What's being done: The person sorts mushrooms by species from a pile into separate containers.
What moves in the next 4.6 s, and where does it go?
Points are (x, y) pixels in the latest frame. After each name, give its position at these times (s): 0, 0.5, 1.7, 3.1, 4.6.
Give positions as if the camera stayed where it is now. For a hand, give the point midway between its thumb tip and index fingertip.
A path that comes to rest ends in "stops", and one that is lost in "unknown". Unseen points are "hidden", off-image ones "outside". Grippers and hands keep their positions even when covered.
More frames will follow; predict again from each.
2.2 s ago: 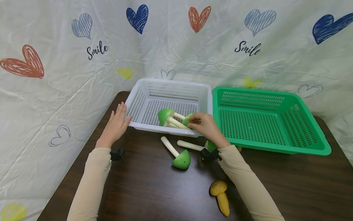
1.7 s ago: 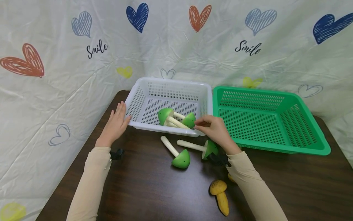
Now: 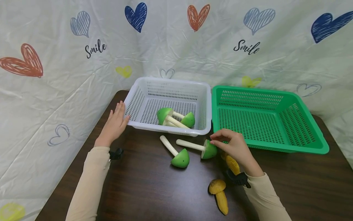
right hand: (216, 141) (216, 150) (217, 153) (212, 156) (212, 155)

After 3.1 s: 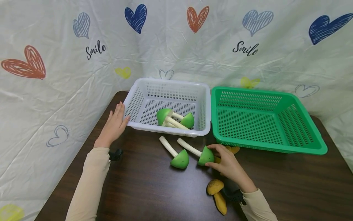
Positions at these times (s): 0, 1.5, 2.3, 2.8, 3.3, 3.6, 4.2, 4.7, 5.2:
green-capped mushroom with white stem: (201, 154) (200, 154) (200, 154) (200, 152) (198, 148) (197, 148) (195, 138) (191, 122) (195, 116)
right hand: (212, 156) (211, 156) (212, 156) (212, 155) (211, 151) (210, 151) (208, 139) (202, 123) (205, 117)

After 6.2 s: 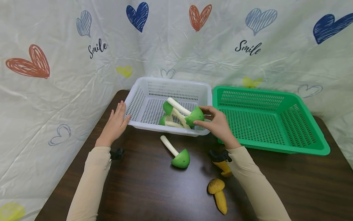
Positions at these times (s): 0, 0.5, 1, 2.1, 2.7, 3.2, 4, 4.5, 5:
right hand: (201, 114) (194, 115) (198, 109) (207, 122) (205, 134) (199, 146) (192, 153) (188, 156) (188, 157)

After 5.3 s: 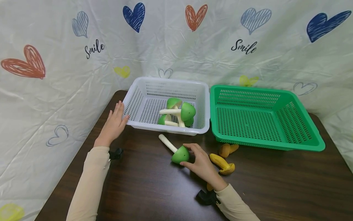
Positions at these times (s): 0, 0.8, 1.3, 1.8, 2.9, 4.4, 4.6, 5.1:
green-capped mushroom with white stem: (177, 152) (177, 153) (177, 152) (176, 149) (170, 144) (164, 122) (161, 119) (158, 115)
right hand: (186, 155) (187, 155) (187, 153) (186, 151) (181, 146) (175, 124) (173, 120) (168, 115)

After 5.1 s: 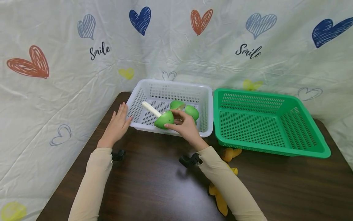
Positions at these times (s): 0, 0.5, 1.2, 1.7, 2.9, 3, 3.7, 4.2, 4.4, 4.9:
green-capped mushroom with white stem: (161, 117) (157, 114) (155, 116) (153, 119) stops
right hand: (172, 118) (166, 115) (163, 116) (165, 120) (205, 137) (217, 137) (270, 147) (313, 134) (314, 132) (310, 133)

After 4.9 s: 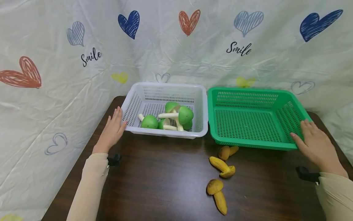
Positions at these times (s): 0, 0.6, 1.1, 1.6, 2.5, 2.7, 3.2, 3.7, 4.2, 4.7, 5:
yellow mushroom with brownish cap: (217, 195) (217, 195) (217, 195) (217, 195) (217, 195) (217, 196) (218, 195) (219, 196) (219, 196) (220, 189) (221, 183)
left hand: (128, 116) (128, 115) (127, 116) (137, 118) (219, 187) (219, 189) (221, 189) (221, 193) (220, 194) (220, 189) (221, 183)

